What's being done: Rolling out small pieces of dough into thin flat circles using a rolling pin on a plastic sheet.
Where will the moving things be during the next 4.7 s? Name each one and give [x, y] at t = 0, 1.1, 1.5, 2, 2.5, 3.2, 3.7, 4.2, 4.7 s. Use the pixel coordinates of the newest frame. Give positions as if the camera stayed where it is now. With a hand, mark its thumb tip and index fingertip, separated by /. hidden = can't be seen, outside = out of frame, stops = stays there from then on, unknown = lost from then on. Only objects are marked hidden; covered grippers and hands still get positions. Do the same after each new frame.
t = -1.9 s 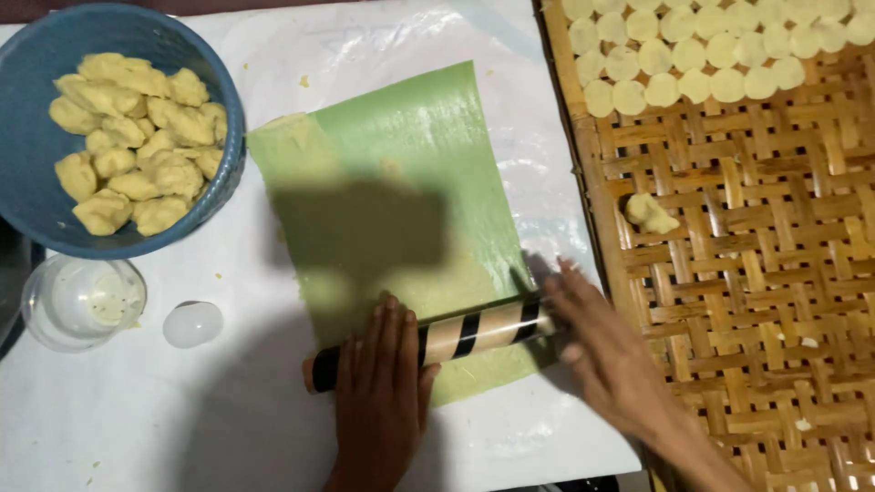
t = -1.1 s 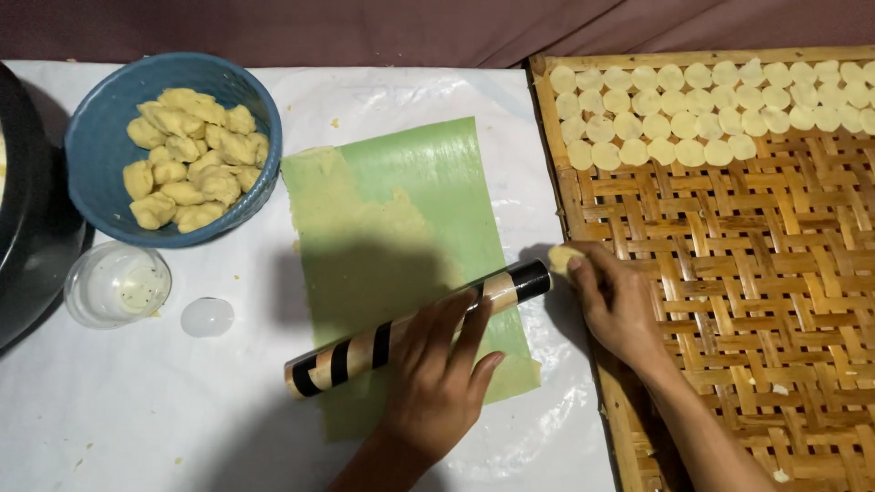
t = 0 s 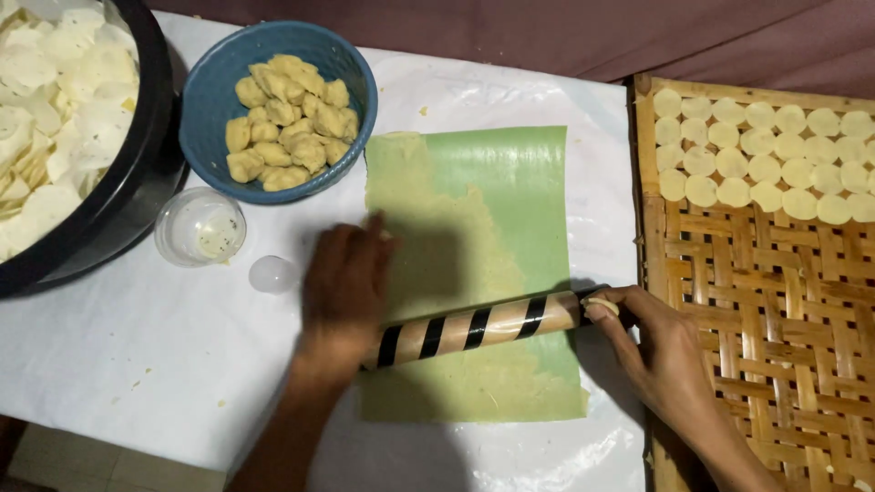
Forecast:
black-striped rolling pin: [479, 327] [425, 257] [431, 256] [515, 317] [499, 335] [489, 280] [493, 306] [444, 259] [452, 279]
green plastic sheet with flattened dough: [472, 273] [472, 273] [472, 273] [472, 273] [472, 273] [472, 273] [472, 273] [498, 217] [457, 220]
small pinch of yellow dough: [600, 306] [534, 317] [538, 315] hidden hidden [536, 322] [536, 322] [514, 309] [481, 339]
left hand: [393, 244]/[383, 214] [431, 279]/[407, 242] [436, 279]/[411, 240] [507, 342]/[497, 296] [503, 345]/[486, 287] [499, 246]/[478, 185] [481, 313]/[479, 279] [434, 279]/[418, 246] [463, 295]/[439, 259]
right hand: [596, 315]/[595, 304] [551, 350]/[537, 318] [562, 374]/[533, 343] [590, 374]/[579, 367] [559, 327]/[565, 274] [542, 223]/[551, 170] [569, 181]/[614, 133] [635, 171]/[632, 167] [478, 213]/[498, 158]

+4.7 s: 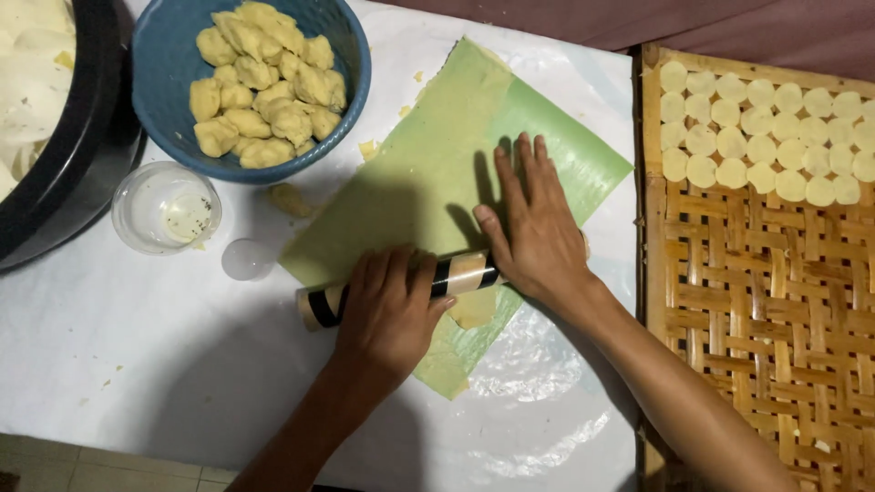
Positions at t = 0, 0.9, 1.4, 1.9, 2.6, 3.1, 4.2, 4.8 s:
black-striped rolling pin: [443, 277] [457, 312] [459, 328] [450, 310] [443, 275] [453, 314] [493, 378] [482, 330]
left hand: [456, 296]/[430, 258] [458, 295]/[419, 230] [417, 293]/[371, 240] [414, 282]/[380, 230] [404, 203]/[355, 153] [451, 309]/[399, 252] [478, 447]/[457, 391] [426, 426]/[409, 366]
right hand: [474, 208]/[496, 148] [494, 279]/[509, 215] [488, 269]/[499, 204] [479, 258]/[482, 201] [457, 184]/[486, 122] [480, 280]/[498, 210] [540, 402]/[544, 347] [506, 452]/[504, 405]

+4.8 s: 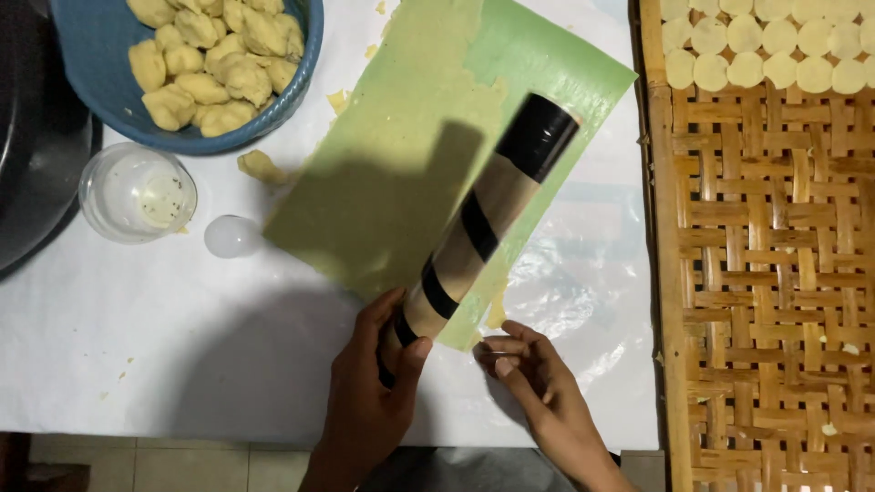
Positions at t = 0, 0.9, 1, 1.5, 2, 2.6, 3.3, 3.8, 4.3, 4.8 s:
black-striped rolling pin: [468, 246] [426, 275] [429, 299] [454, 306] [438, 302] [432, 306] [426, 311] [434, 289] [444, 290] [433, 277]
left hand: [421, 341]/[399, 291] [445, 366]/[406, 346] [451, 374]/[413, 319] [472, 379]/[440, 352] [466, 375]/[432, 361] [463, 376]/[435, 357] [458, 370]/[430, 360] [447, 360]/[413, 334] [443, 329]/[410, 282] [431, 288]/[397, 235]
right hand: [504, 361]/[500, 321] [554, 286]/[556, 276] [561, 286]/[566, 279] [491, 291]/[487, 288] [565, 307]/[536, 286] [522, 317]/[523, 291] [482, 316]/[483, 294] [468, 313]/[472, 272] [525, 262]/[516, 231] [452, 211]/[426, 158]

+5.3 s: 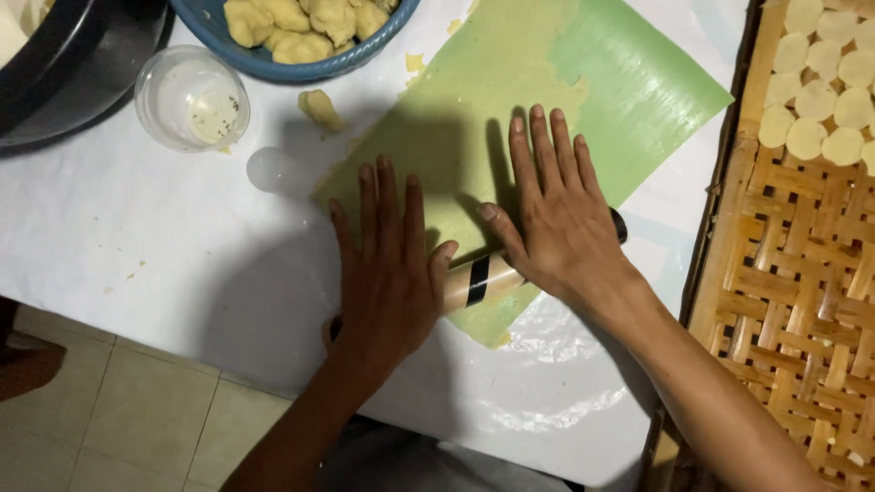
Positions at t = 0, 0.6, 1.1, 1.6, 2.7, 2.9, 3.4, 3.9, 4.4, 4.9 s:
black-striped rolling pin: [476, 280] [486, 303] [471, 310] [474, 268] [442, 345] [407, 336] [410, 318] [407, 315] [406, 312] [413, 309]
left hand: [453, 247]/[415, 178] [495, 330]/[451, 278] [462, 303]/[417, 245] [430, 228]/[383, 179] [471, 413]/[434, 351] [459, 402]/[447, 332] [473, 414]/[457, 332] [473, 410]/[457, 334] [473, 413]/[463, 336] [479, 414]/[471, 370]
right hand: [482, 206]/[515, 120] [531, 281]/[524, 222] [504, 263]/[504, 198] [477, 193]/[484, 122] [542, 395]/[546, 348] [527, 391]/[520, 363] [532, 349]/[532, 358] [566, 332]/[548, 321] [593, 317]/[566, 324] [554, 349]/[519, 320]

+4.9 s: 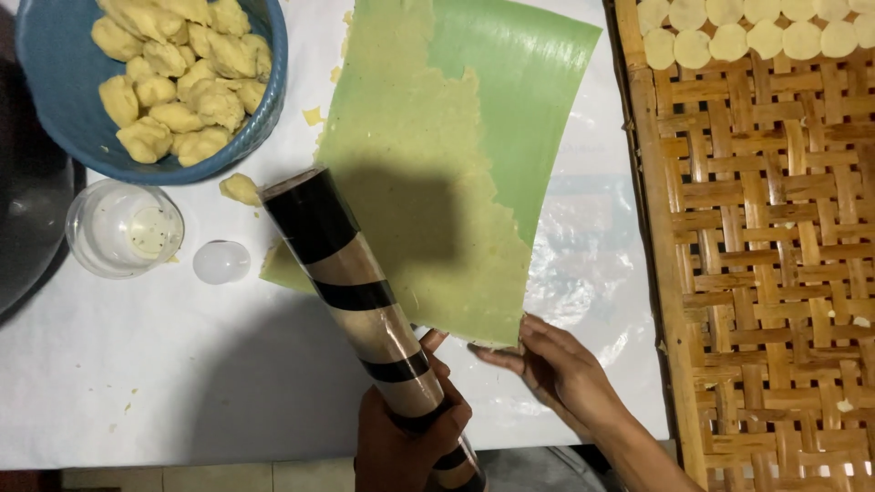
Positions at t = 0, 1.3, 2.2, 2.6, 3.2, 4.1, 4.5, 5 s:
black-striped rolling pin: [377, 335] [430, 333] [446, 299] [429, 254] [413, 327] [436, 220] [436, 217] [434, 181]
green plastic sheet with flattened dough: [432, 159] [441, 164] [441, 164] [441, 164] [423, 195] stops
left hand: [466, 411]/[449, 372] [467, 408]/[469, 350] [468, 387]/[458, 343] [442, 290]/[401, 251] [407, 359]/[407, 305] [454, 187]/[420, 121] [464, 185]/[423, 120] [410, 165]/[399, 156]
right hand: [522, 327]/[486, 310] [550, 218]/[536, 201] [540, 241]/[539, 221] [577, 246]/[560, 218] [510, 75]/[531, 5] [511, 166]/[511, 98] [509, 152]/[518, 87] [407, 85]/[406, 36]

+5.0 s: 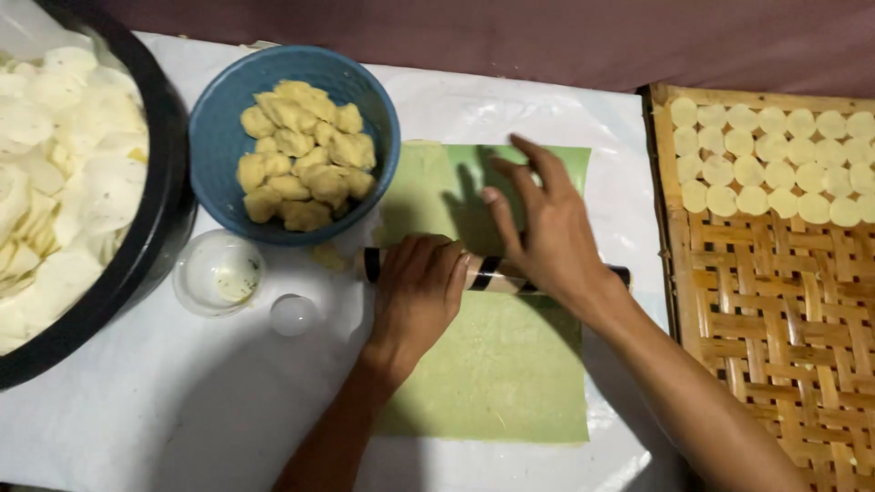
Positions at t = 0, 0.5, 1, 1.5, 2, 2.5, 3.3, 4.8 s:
black-striped rolling pin: [492, 275] [500, 266] [487, 280] [497, 279] [500, 287] [515, 286] [548, 235] [775, 265]
elongated lump of yellow dough: [327, 256] [327, 256] [327, 256] [327, 256] [327, 256] [414, 266] [553, 282] [736, 326]
left hand: [474, 258]/[464, 250] [451, 278]/[448, 276] [471, 268]/[458, 258] [473, 287]/[464, 289] [484, 282]/[472, 284] [522, 315]/[489, 260] [592, 308]/[551, 288] [742, 307]/[734, 293]
right hand: [486, 197]/[492, 162] [345, 139]/[352, 126] [334, 281]/[333, 274] [388, 227]/[391, 224] [355, 276]/[347, 264] [337, 285]/[332, 272] [575, 298]/[572, 292] [563, 340]/[569, 334]

